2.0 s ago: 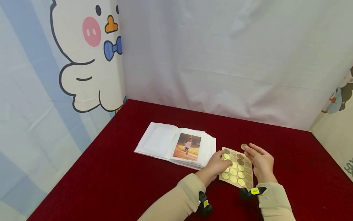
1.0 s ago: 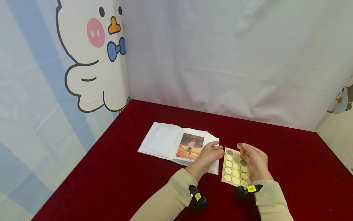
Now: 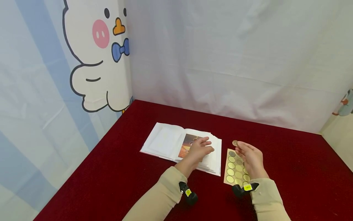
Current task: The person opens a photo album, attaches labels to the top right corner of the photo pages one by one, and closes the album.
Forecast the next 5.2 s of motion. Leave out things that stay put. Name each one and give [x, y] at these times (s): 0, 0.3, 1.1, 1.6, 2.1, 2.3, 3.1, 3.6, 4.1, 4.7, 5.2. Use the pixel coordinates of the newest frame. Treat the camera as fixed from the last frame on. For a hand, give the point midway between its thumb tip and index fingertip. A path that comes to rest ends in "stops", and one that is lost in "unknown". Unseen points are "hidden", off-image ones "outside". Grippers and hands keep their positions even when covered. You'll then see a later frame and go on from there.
round gold sticker: [235, 143] [234, 141] [227, 142] [224, 141] [219, 138] [217, 138] [209, 136] [207, 136] [205, 137] [204, 139] [204, 139]
left hand: [208, 142] [202, 139] [190, 139] [188, 145] stops
right hand: [233, 140] [231, 138] [225, 139] [222, 138] [217, 136] [215, 135] [207, 133] [205, 134] [203, 134] [202, 136] [201, 138]

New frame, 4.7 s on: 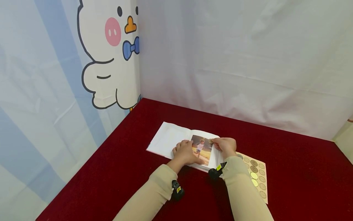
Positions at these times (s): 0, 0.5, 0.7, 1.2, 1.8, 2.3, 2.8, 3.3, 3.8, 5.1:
right hand: [209, 138] [208, 141] [207, 141] [209, 140] [213, 138] [216, 139] [221, 141] [223, 144] [221, 144] [220, 144]

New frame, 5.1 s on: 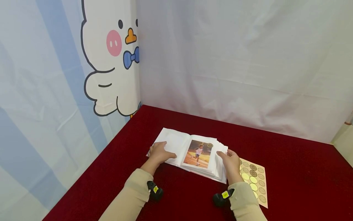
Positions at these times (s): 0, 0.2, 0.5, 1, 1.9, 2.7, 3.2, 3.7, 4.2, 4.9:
white photo album: [188, 152] [188, 152] [188, 152] [188, 151] [188, 150] [191, 150] [194, 150] [198, 152] [201, 154] [204, 155]
left hand: [169, 147] [166, 147] [164, 146] [158, 143] [157, 137] [163, 134] [168, 134] [178, 135] [188, 137] [200, 146]

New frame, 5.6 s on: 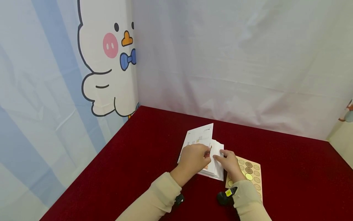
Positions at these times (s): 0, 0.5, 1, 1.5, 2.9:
left hand: [204, 153] [206, 158] [207, 158] [208, 165] [194, 148]
right hand: [214, 151] [214, 151] [213, 151] [214, 152] [228, 147]

